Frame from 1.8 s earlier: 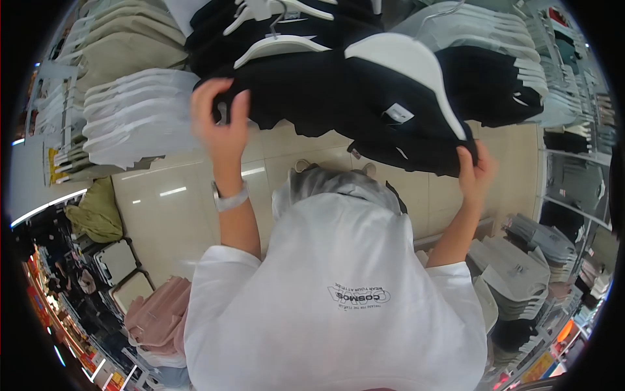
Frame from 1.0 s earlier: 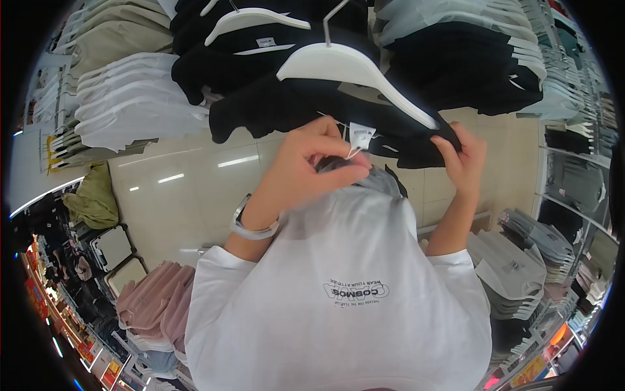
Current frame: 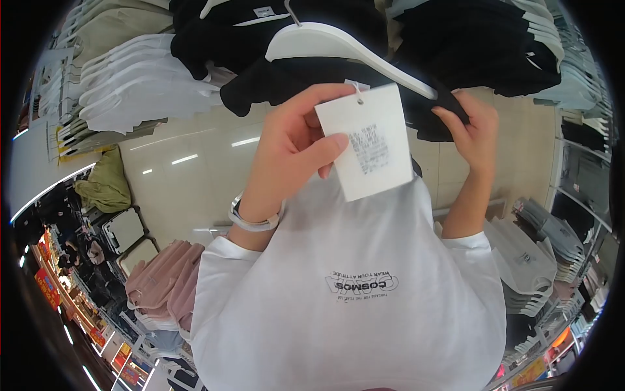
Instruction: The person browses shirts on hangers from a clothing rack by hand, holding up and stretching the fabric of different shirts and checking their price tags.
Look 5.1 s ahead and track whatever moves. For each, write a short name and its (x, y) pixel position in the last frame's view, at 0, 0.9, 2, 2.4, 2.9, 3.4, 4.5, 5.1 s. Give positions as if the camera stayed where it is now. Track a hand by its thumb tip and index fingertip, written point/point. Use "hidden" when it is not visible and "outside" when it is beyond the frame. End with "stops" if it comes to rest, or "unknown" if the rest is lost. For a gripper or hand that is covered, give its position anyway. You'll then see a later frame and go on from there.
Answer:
black T-shirt on white hanger: (327, 74) (306, 77) (330, 81) (397, 90) (463, 60) (470, 19) (463, 47) (457, 74)
black T-shirt on white hanger: (239, 41) (239, 41) (239, 41) (239, 41) (274, 24) (284, 30) stops
left hand: (343, 134)/(350, 90) (315, 89)/(335, 89) (288, 110)/(340, 121) (301, 107)/(307, 91) (236, 15)/(228, 7) (411, 58)/(414, 34) (461, 90)/(464, 88) (444, 69)/(450, 54)
right hand: (432, 107)/(447, 103) (439, 109)/(451, 108) (444, 130)/(457, 133) (508, 199)/(514, 206) (549, 109)/(558, 111) (546, 101)/(552, 100) (519, 119)/(523, 120) (517, 115)/(523, 118)

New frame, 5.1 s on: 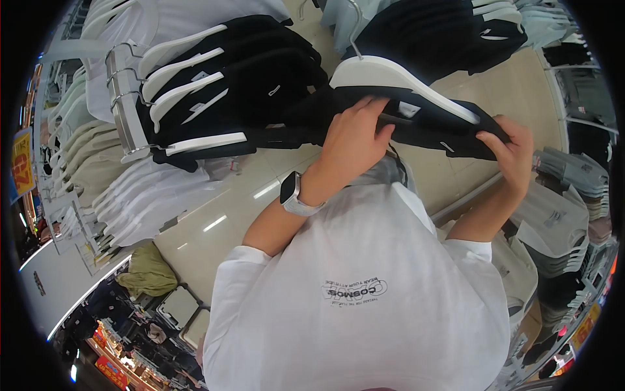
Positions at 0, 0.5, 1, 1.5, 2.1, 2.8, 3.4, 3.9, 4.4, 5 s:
black T-shirt on white hanger: (400, 122) (398, 91) (285, 90) (262, 80) (238, 111) (243, 119) stops
black T-shirt on white hanger: (239, 145) (239, 145) (241, 148) (261, 145) (265, 133) stops
white T-shirt on white hanger: (166, 215) (166, 215) (166, 215) (166, 215) (166, 215) (166, 215) (166, 215) (166, 215) (158, 215) (178, 244)
left hand: (387, 122)/(388, 102) (192, 164)/(193, 159) (172, 163)/(182, 164) (184, 162)/(188, 167) (184, 166)/(180, 157) (190, 184)/(189, 178) (193, 217)/(193, 216) (141, 250)/(140, 249) (126, 245)/(119, 238) (141, 266)/(141, 262)
right hand: (478, 133)/(487, 129) (473, 90)/(482, 85) (320, 65)/(326, 51) (281, 73)/(287, 63) (331, 77)/(333, 74) (332, 149)/(331, 152) (236, 247)/(241, 244) (198, 235)/(198, 230) (153, 217)/(150, 210) (172, 253)/(181, 253)

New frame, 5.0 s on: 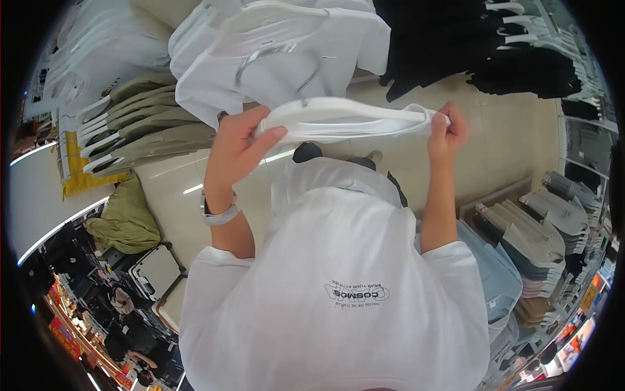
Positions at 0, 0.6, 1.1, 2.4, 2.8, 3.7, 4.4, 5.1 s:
white T-shirt on white hanger: (347, 125) (380, 129) (387, 120) (354, 110) (351, 112) (362, 122) (373, 133) (375, 133)
left hand: (281, 130)/(273, 127) (364, 139)/(356, 126) (385, 145)/(380, 133) (347, 91)/(337, 85) (350, 98)/(343, 91) (355, 105)/(351, 94) (369, 150)/(363, 136) (369, 147)/(365, 134)
right hand: (432, 113)/(437, 120) (435, 145)/(439, 144) (382, 132)/(383, 121) (417, 181)/(408, 165) (415, 178)/(405, 161) (467, 183)/(454, 193) (423, 142)/(423, 136) (425, 140)/(424, 128)

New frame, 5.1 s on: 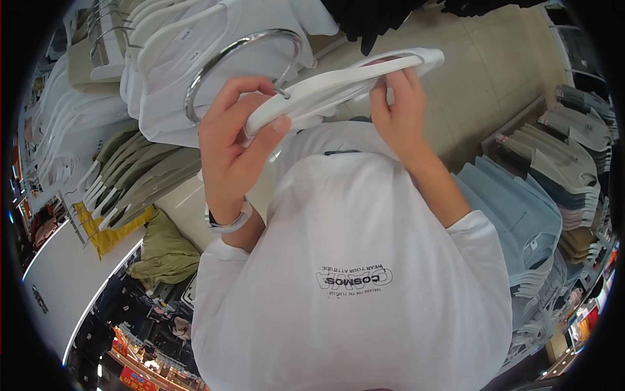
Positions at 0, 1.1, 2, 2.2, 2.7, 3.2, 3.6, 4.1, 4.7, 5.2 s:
white T-shirt on white hanger: (332, 96) (272, 101) (264, 81) (285, 74) (380, 100) (389, 101) (405, 105) (414, 101) (404, 106) (409, 102)
left hand: (285, 122)/(280, 109) (146, 133)/(157, 132) (175, 91)/(170, 93) (304, 114)/(292, 106) (376, 91)/(370, 75) (395, 104)/(371, 86) (399, 101)/(376, 89) (405, 94)/(401, 85) (396, 90)/(387, 88) (397, 85)/(388, 83)
right hand: (382, 84)/(372, 70) (440, 57)/(451, 76) (405, 96)/(406, 98) (406, 106)/(406, 105) (425, 137)/(429, 133) (450, 119)/(451, 128) (471, 120)/(473, 131) (429, 100)/(433, 83) (427, 94)/(425, 96) (429, 97)/(433, 95)

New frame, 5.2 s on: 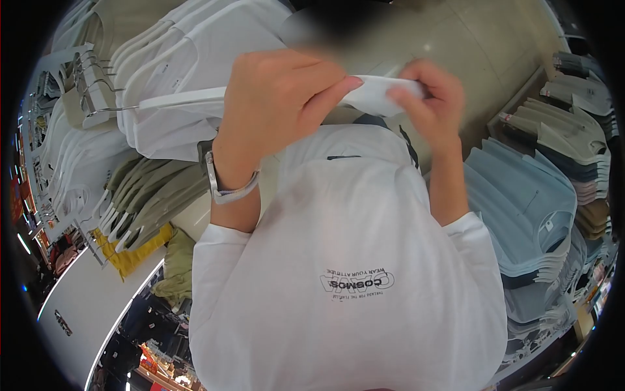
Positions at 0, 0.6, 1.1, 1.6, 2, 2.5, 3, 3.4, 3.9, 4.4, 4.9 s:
white T-shirt on white hanger: (363, 96) (344, 98) (312, 89) (293, 99) (296, 97) (322, 94) (316, 89) (317, 93) (310, 91) (308, 89) (245, 86)
left hand: (343, 81)/(334, 81) (323, 98)/(322, 83) (289, 86)/(292, 76) (277, 83)/(274, 78) (282, 81)/(279, 76) (303, 90)/(310, 79) (301, 82)/(306, 69) (304, 91)/(320, 77) (292, 86)/(309, 72) (278, 83)/(293, 71) (206, 115)/(205, 114)
right hand: (387, 85)/(393, 82) (372, 98)/(371, 94) (371, 93)/(371, 87) (344, 90)/(355, 95) (349, 86)/(365, 91) (335, 99)/(354, 96) (350, 92)/(370, 98) (342, 102)/(359, 98) (359, 93)/(371, 90) (379, 89)/(384, 87) (380, 43)/(380, 38)

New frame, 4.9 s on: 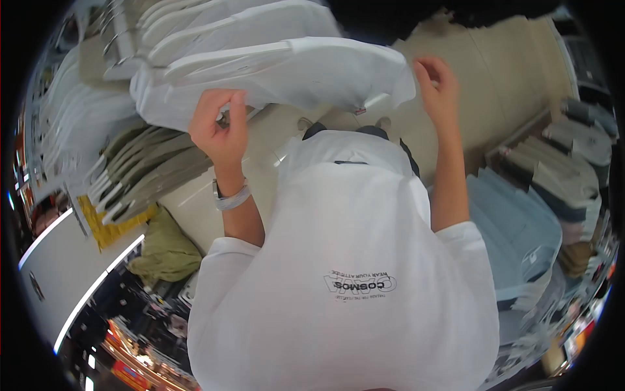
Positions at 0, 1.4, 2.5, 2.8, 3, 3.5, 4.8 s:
white T-shirt on white hanger: (288, 76) (189, 123) (199, 160) (197, 167) (193, 168) (204, 155) (205, 178)
left hand: (241, 96)/(240, 95) (209, 174)/(210, 165) (229, 206)/(242, 207) (206, 198)/(220, 192) (190, 201)/(202, 193) (229, 198)/(230, 188) (241, 232)/(248, 233)
right hand: (417, 65)/(418, 61) (183, 160)/(169, 153) (230, 161)/(226, 155) (248, 177)/(245, 186) (245, 176)/(245, 176) (250, 183)/(255, 175) (247, 198)/(252, 205)

